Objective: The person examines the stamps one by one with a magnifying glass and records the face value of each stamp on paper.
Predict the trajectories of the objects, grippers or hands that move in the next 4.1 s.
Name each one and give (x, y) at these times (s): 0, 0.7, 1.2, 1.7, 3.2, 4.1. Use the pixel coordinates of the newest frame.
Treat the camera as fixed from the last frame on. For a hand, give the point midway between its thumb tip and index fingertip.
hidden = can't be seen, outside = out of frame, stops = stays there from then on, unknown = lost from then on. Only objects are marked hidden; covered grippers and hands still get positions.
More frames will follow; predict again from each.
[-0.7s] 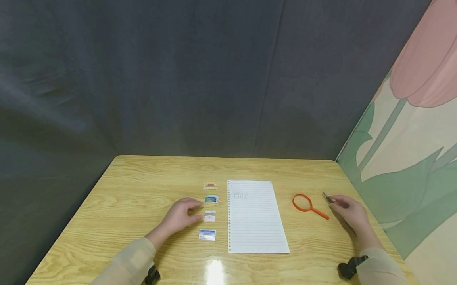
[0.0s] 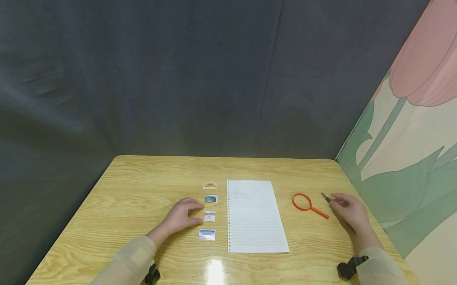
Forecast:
orange magnifying glass: (307, 205) (307, 205) (307, 205) (307, 205) (251, 203) (223, 213)
right hand: (336, 199) (320, 205) (319, 209) (317, 210) (263, 205) (234, 213)

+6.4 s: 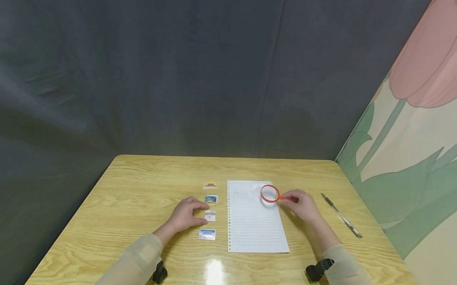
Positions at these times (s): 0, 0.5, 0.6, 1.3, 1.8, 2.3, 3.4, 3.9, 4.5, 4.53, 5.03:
orange magnifying glass: (276, 196) (301, 193) (302, 194) (303, 199) stops
black and clear pen: (341, 215) (341, 215) (341, 215) (341, 215) (341, 215) (341, 215) (341, 215) (329, 199) (327, 192) (326, 192) (315, 203)
right hand: (287, 200) (312, 199) (312, 200) (313, 204) (323, 198) (332, 197) (335, 201) (335, 202) (331, 196) (331, 195) (311, 188)

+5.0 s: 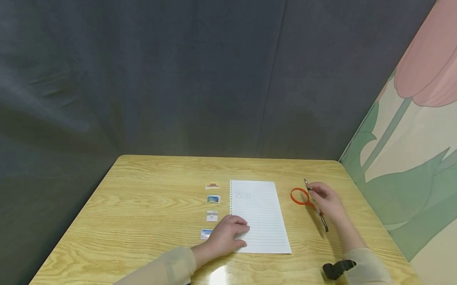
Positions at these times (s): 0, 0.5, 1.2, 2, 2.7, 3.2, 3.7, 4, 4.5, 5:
black and clear pen: (316, 206) (299, 206) (293, 201) (284, 191) (280, 192) (281, 191) (277, 191) (280, 193) (279, 195) (276, 191)
right hand: (313, 189) (298, 188) (283, 192) (272, 192) (271, 195) (272, 193) (269, 193) stops

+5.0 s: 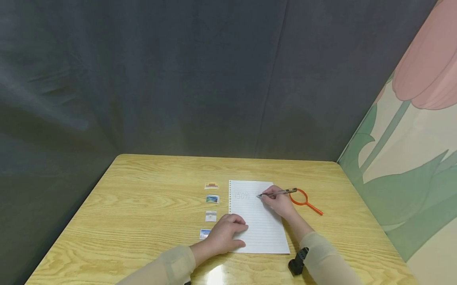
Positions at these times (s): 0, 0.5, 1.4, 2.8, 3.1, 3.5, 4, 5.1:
black and clear pen: (278, 192) (283, 191) (282, 191) (282, 190) (284, 192) (287, 192) stops
right hand: (268, 196) (272, 194) (273, 194) (274, 193) (275, 193) (278, 192) stops

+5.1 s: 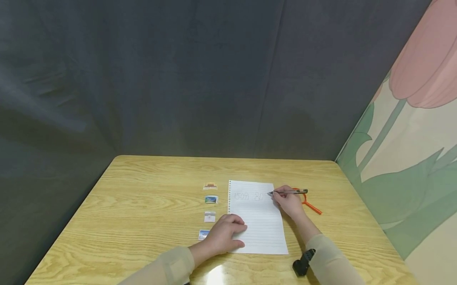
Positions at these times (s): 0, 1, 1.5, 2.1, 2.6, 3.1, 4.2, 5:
black and clear pen: (288, 192) (286, 194) (290, 193) (289, 194) (286, 194) (292, 195) (292, 208) (325, 204)
right hand: (280, 194) (277, 195) (281, 196) (279, 196) (277, 198) (280, 194) (290, 192) (321, 192)

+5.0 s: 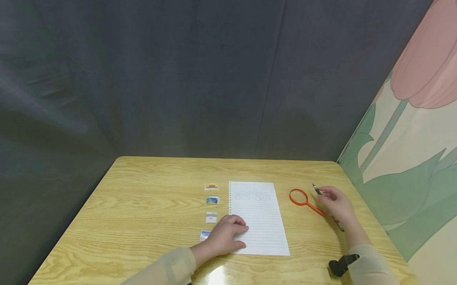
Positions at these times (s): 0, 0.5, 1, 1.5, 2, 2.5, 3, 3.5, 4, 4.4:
black and clear pen: (326, 205) (325, 195) (326, 198) (327, 199) (324, 195) stops
right hand: (323, 192) (330, 196) (332, 199) (331, 199) (331, 197) (319, 199) (316, 203) stops

